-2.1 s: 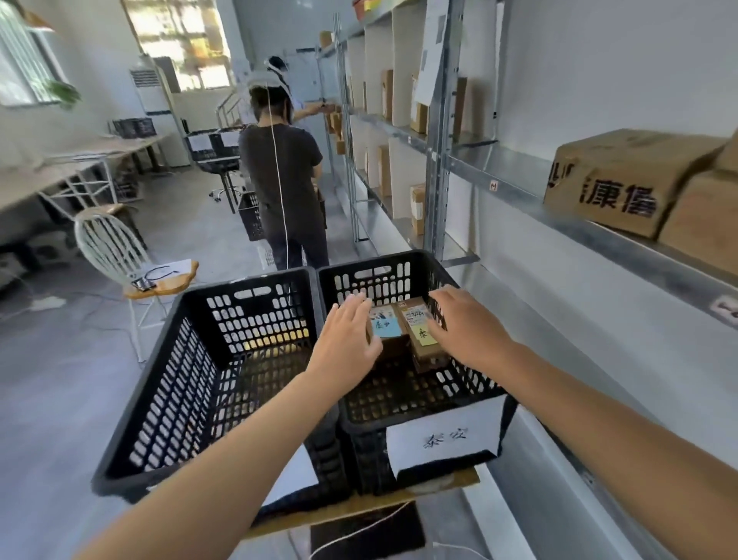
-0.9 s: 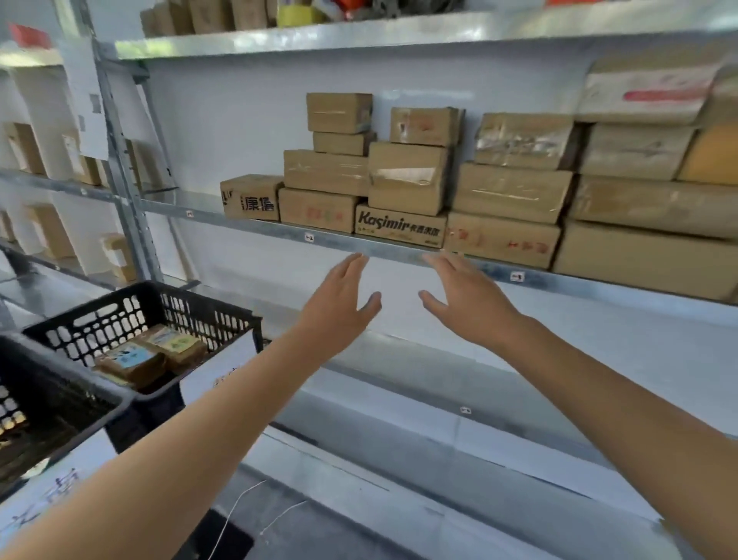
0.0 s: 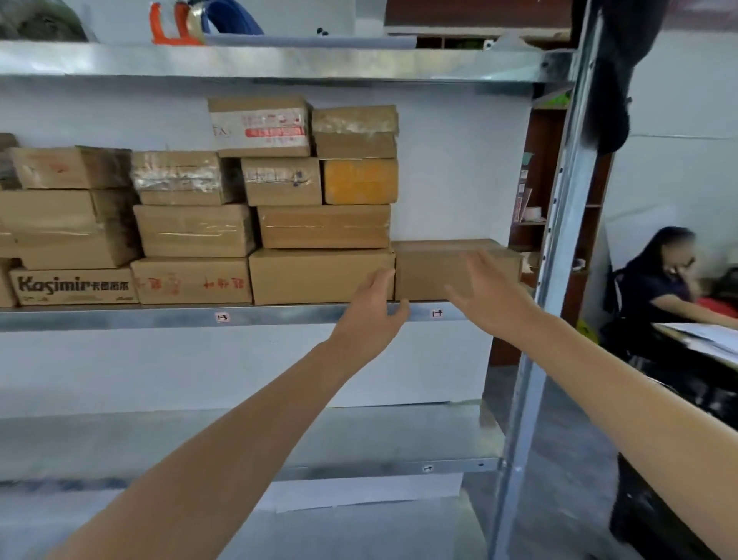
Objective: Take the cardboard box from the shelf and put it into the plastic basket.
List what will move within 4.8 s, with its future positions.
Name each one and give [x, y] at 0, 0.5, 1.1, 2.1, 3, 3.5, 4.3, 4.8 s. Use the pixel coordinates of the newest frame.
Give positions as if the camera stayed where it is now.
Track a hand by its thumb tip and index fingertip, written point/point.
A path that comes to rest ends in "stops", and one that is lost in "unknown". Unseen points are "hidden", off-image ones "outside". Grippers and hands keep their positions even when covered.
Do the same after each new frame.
long flat cardboard box with blue note: [452, 269] [452, 269] [467, 271] [471, 282] [136, 464] outside outside outside
left hand: [404, 298]/[393, 269] [422, 292]/[397, 264] [430, 285]/[407, 266] [380, 291]/[383, 288] outside outside unknown
right hand: [448, 286]/[460, 263] [500, 269]/[530, 250] [509, 265]/[526, 274] [552, 283]/[541, 281] [223, 441]/[230, 436] [46, 442]/[25, 466] outside outside

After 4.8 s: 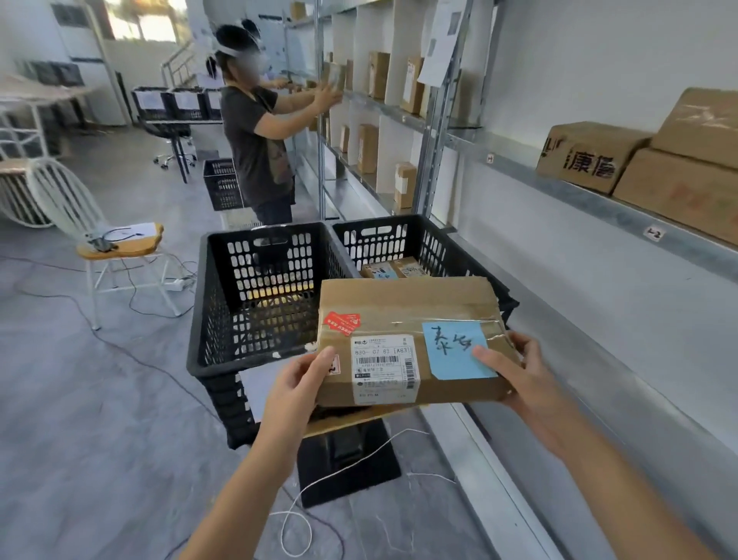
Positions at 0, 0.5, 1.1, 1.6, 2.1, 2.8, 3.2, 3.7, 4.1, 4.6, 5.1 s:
long flat cardboard box with blue note: [413, 342] [464, 232] [432, 265] [414, 285] [409, 306] [411, 318] stops
left hand: [329, 351]/[333, 354] [390, 248]/[386, 258] [368, 253]/[373, 250] [368, 240]/[369, 239] [373, 241]/[375, 239] [389, 245]/[389, 237] [428, 247]/[427, 234] [502, 253]/[502, 232] [722, 361]/[733, 316] unknown
right hand: [476, 357]/[493, 334] [498, 241]/[493, 241] [451, 266]/[457, 260] [438, 287]/[437, 294] [440, 315]/[435, 318] [425, 278]/[427, 269] [441, 249]/[448, 236] [518, 257]/[532, 236] outside unknown

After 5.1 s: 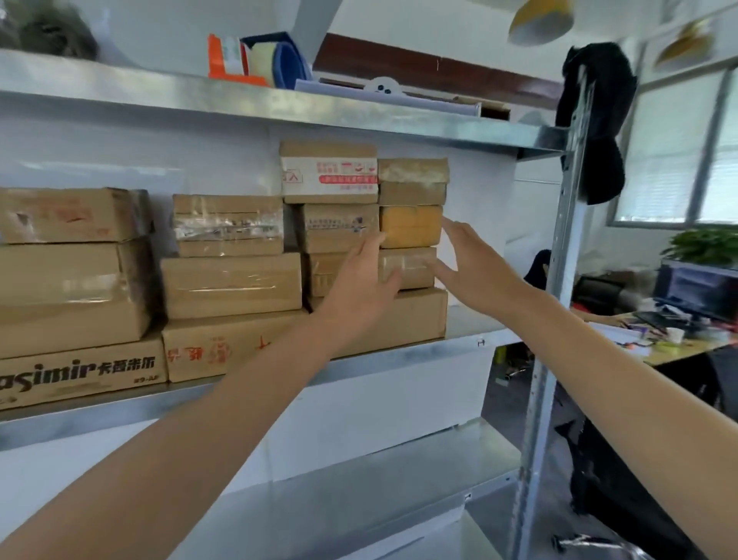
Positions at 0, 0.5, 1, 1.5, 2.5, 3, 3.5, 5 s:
small taped cardboard box with green note: [413, 181] [413, 181] [417, 179] [464, 169] [386, 392] outside outside hidden
left hand: [401, 266]/[388, 228] [419, 210]/[394, 172] [424, 205]/[384, 173] [444, 196]/[444, 170] [349, 419]/[341, 414] outside outside unknown
right hand: [426, 256]/[438, 228] [425, 178]/[446, 154] [440, 175]/[446, 171] [472, 168]/[466, 167] [399, 380]/[383, 357] [275, 509]/[259, 494] outside unknown

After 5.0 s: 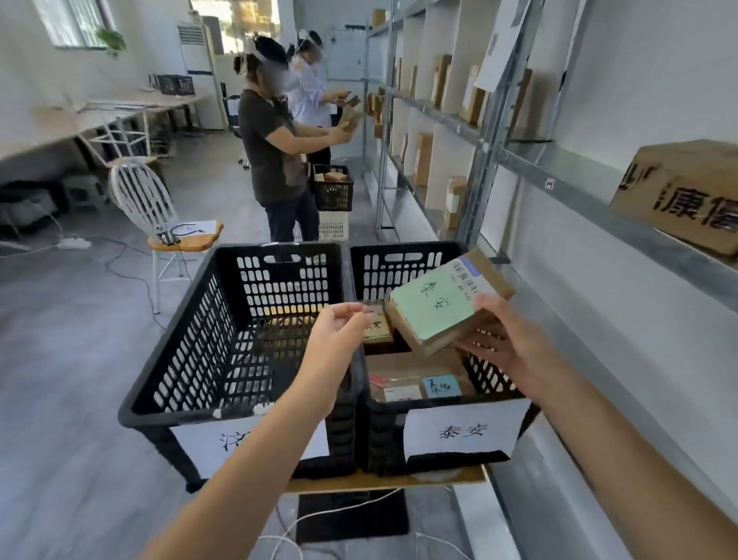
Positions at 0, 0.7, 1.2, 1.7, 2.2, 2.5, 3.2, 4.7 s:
small taped cardboard box with green note: [447, 300] [439, 321] [389, 299] [370, 306] stops
left hand: [371, 314]/[364, 308] [399, 291]/[401, 288] [375, 287]/[377, 285] [373, 293]/[374, 282] [389, 272]/[385, 264] [419, 269]/[413, 251] [561, 334]/[581, 285] unknown
right hand: [473, 301]/[467, 301] [452, 307]/[449, 302] [395, 281]/[396, 288] [373, 287]/[377, 294] [411, 282]/[412, 274] [449, 267]/[456, 246] [615, 342]/[664, 302] unknown

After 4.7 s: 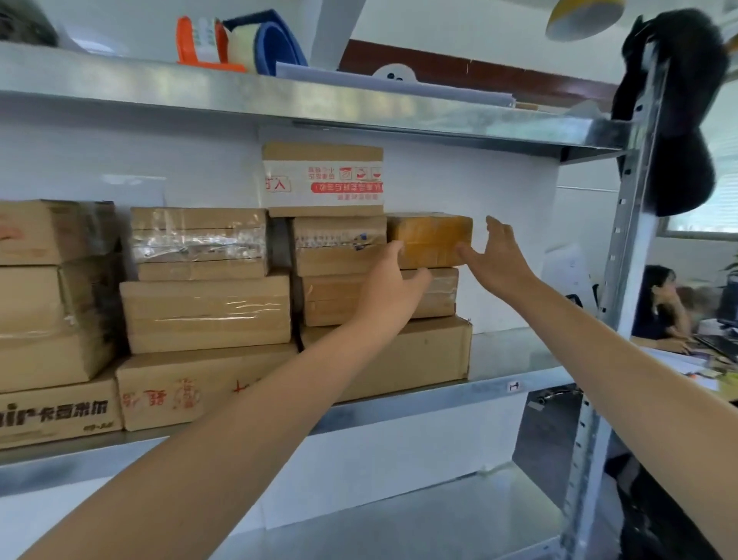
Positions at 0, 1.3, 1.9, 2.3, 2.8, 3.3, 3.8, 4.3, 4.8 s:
small orange-taped box with yellow note: [429, 240] [463, 291] [264, 431] outside outside hidden hidden hidden hidden
left hand: [426, 266]/[403, 233] [400, 318]/[405, 319] [193, 464]/[203, 452] outside outside unknown
right hand: [458, 243]/[488, 217] [529, 274]/[519, 287] [329, 423]/[318, 411] [137, 543]/[147, 504] outside outside unknown

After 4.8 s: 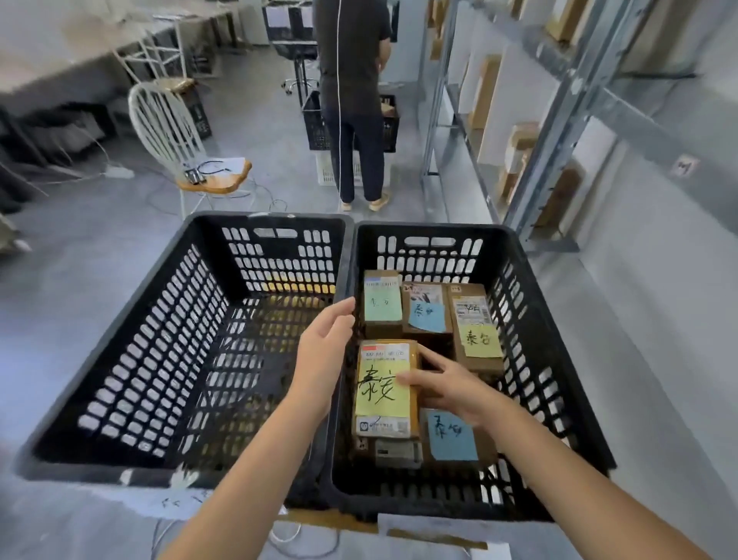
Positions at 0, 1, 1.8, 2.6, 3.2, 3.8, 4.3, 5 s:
left hand: [350, 319]/[360, 299] [379, 337]/[376, 306] outside unknown
right hand: [395, 384]/[409, 347] [430, 343]/[430, 324] outside unknown

